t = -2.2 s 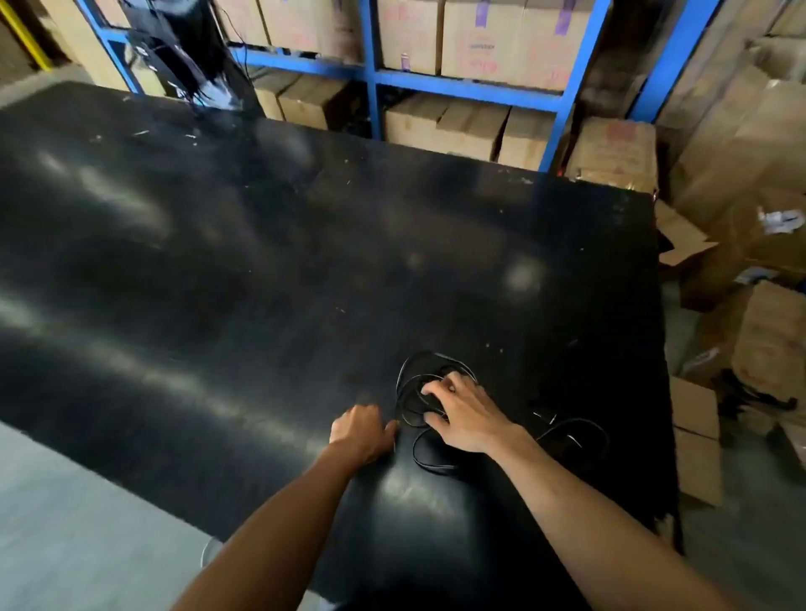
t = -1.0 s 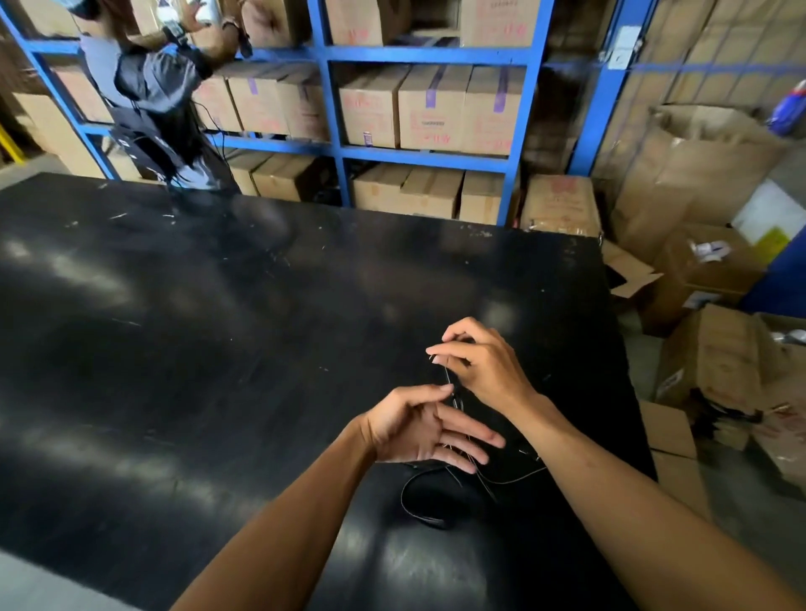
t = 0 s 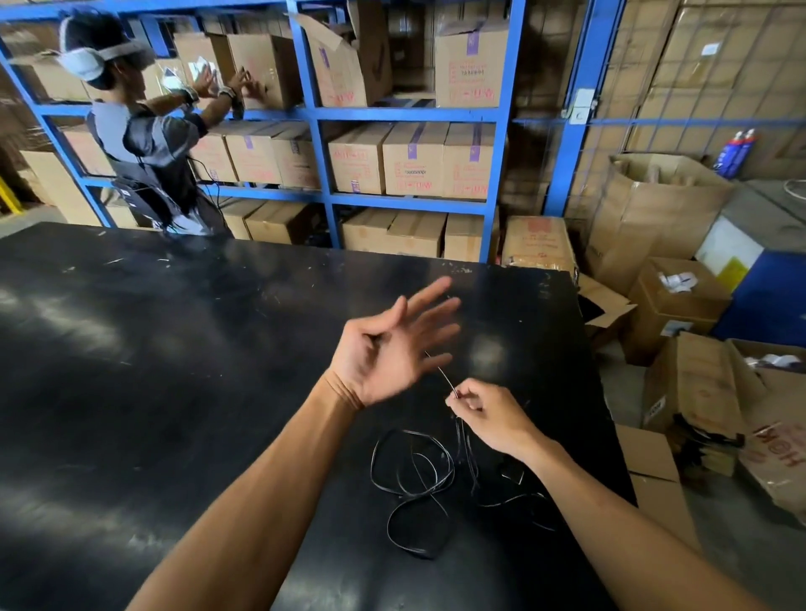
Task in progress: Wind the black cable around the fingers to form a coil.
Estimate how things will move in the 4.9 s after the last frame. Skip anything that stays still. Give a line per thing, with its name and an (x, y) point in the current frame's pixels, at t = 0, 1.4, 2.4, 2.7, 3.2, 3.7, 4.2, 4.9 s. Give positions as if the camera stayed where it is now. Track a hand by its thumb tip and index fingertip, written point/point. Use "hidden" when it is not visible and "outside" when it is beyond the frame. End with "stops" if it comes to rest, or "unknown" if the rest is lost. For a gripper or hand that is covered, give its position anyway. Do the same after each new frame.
black cable: (422, 472) (418, 457) (432, 275) (382, 288) (459, 328) (379, 254) (452, 343) (371, 245)
left hand: (418, 306)/(453, 294) (371, 263)/(400, 253) (403, 240)/(441, 221) (364, 256)/(392, 249) (439, 302)/(480, 295) (355, 224)/(389, 213) (445, 308)/(477, 316) (352, 216)/(372, 216)
right hand: (451, 402)/(453, 409) (439, 375)/(423, 376) (433, 344)/(423, 367) (470, 341)/(480, 370) (463, 247)/(459, 257) (452, 357)/(446, 379) (477, 222)/(477, 233) (441, 358)/(439, 380)

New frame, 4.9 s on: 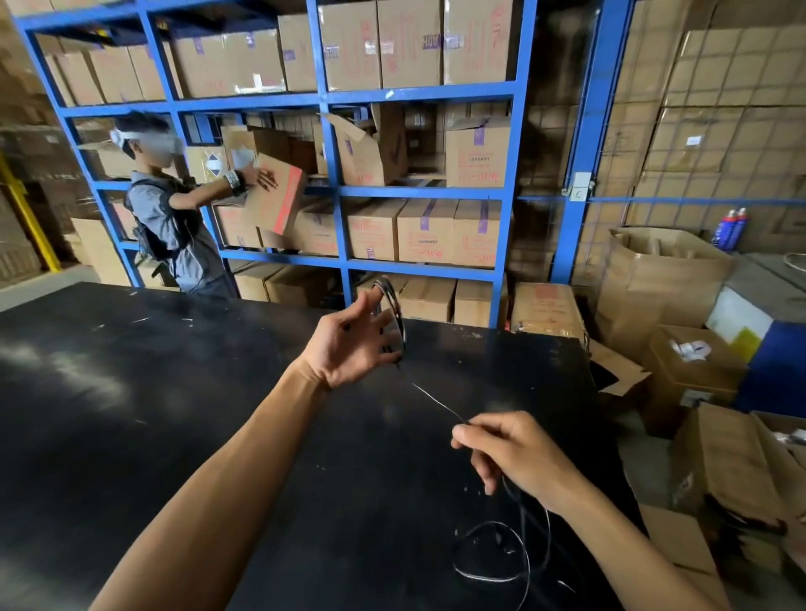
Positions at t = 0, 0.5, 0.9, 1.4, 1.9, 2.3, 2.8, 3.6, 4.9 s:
black cable: (392, 317) (462, 419) (458, 357) (377, 332) (459, 413) (426, 311) (429, 377) (411, 333) (446, 380)
left hand: (376, 292)/(393, 291) (453, 389)/(484, 395) (434, 328)/(482, 311) (362, 307)/(385, 308) (440, 381)/(479, 381) (402, 296)/(440, 280) (420, 354)/(444, 366) (396, 312)/(427, 323) (438, 352)/(459, 368)
right hand: (457, 427)/(454, 449) (479, 310)/(471, 316) (461, 371)/(450, 372) (462, 399)/(449, 402) (468, 286)/(466, 301) (443, 402)/(428, 413) (461, 344)/(460, 363) (455, 411)/(456, 436) (474, 393)/(475, 394)

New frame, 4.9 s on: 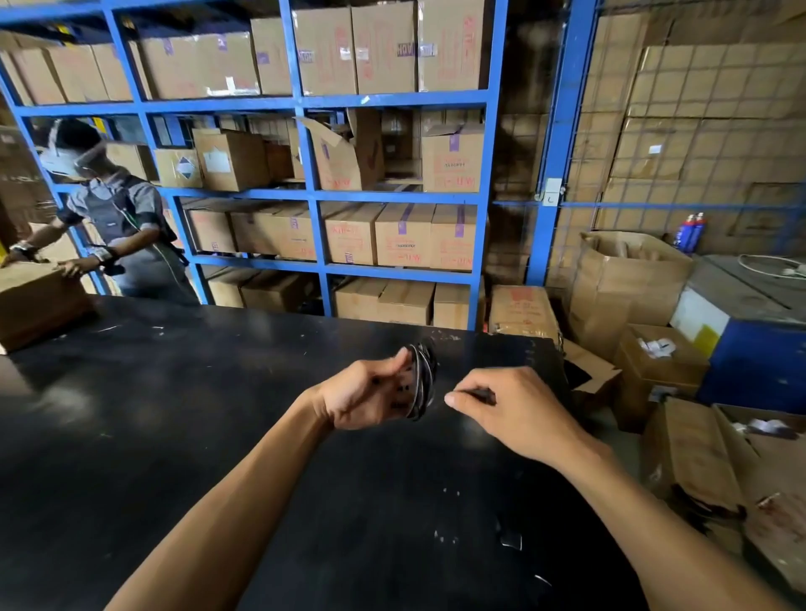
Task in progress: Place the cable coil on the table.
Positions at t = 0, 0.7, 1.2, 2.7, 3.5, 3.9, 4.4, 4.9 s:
black cable: (421, 382) (442, 420) (441, 414) (453, 403) (459, 411) (457, 417) (470, 435) (483, 476)
left hand: (413, 354)/(434, 370) (450, 388)/(437, 411) (439, 345)/(427, 391) (436, 347)/(426, 388) (452, 353)/(473, 388) (439, 358)/(442, 390) (460, 390)/(458, 419) (468, 444)/(476, 452)
right hand: (448, 394)/(449, 395) (471, 371)/(461, 370) (461, 394)/(476, 417) (453, 366)/(452, 338) (478, 363)/(458, 360) (471, 359)/(452, 362) (480, 376)/(467, 376) (483, 420)/(471, 421)

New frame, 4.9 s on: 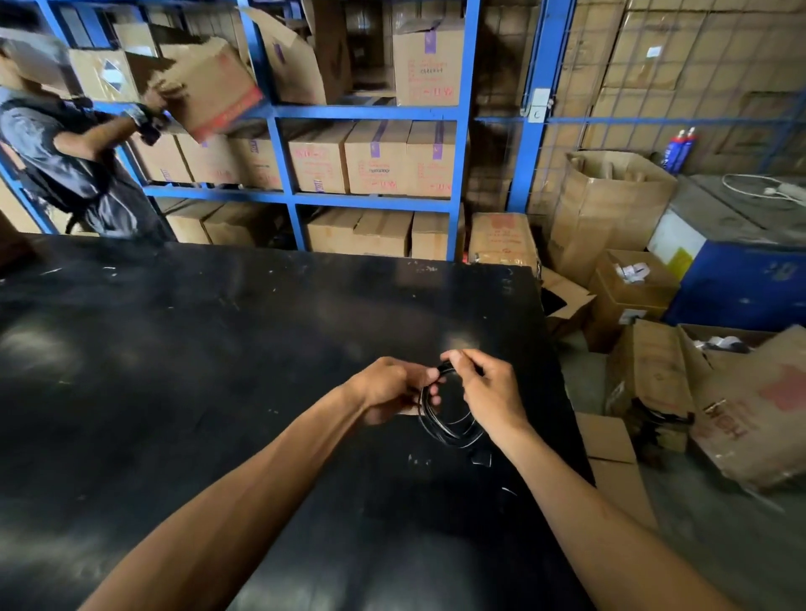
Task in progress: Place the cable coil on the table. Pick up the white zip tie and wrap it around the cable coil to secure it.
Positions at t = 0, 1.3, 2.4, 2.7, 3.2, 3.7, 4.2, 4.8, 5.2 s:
black cable: (451, 408) (436, 435) (422, 424) (417, 440) (434, 394) (453, 387) (444, 417) (440, 404) (458, 393)
white tie strap: (480, 459) (451, 390) (431, 383) (436, 410) (457, 375) (461, 360) (452, 391) (436, 381) (454, 369)
white tie strap: (508, 491) (508, 491) (508, 491) (508, 491) (508, 491) (508, 491) (508, 491) (473, 445) (467, 427)
left hand: (436, 377)/(444, 384) (438, 409)/(434, 384) (424, 380)/(436, 386) (419, 411)/(429, 412) (419, 388)/(428, 377) (440, 410)/(444, 396) (437, 444)/(435, 434) (442, 427)/(438, 420) (457, 414)/(456, 406)
right hand: (453, 353)/(440, 354) (457, 392)/(455, 390) (438, 386)/(441, 385) (438, 414)/(441, 406) (461, 373)/(477, 362) (471, 386)/(467, 389) (490, 448)/(497, 451) (487, 454)/(482, 454) (465, 428)/(468, 420)

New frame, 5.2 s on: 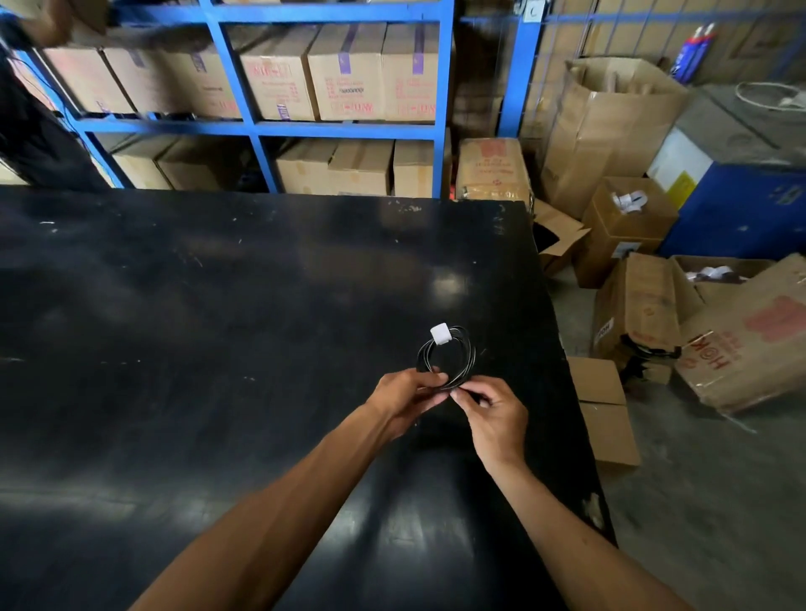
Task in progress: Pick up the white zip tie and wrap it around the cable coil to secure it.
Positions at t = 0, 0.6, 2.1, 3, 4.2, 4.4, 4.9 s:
black cable: (446, 358) (444, 346) (452, 357) (440, 331) (438, 328) (440, 328) (448, 390)
white tie strap: (441, 334) (441, 317) (455, 335) (439, 303) (428, 305) (432, 299) (476, 405)
white tie strap: (456, 392) (453, 372) (449, 366) (449, 350) (448, 345) (452, 357) (426, 361)
left hand: (446, 381)/(444, 373) (443, 377)/(437, 357) (449, 362)/(450, 366) (445, 355)/(432, 348) (425, 342)/(425, 341) (423, 352)/(425, 321) (433, 359)/(430, 354)
right hand: (454, 394)/(457, 387) (460, 394)/(460, 382) (471, 370)/(458, 367) (467, 353)/(470, 350) (461, 360)/(454, 348) (465, 375)/(459, 367) (466, 380)/(469, 364)

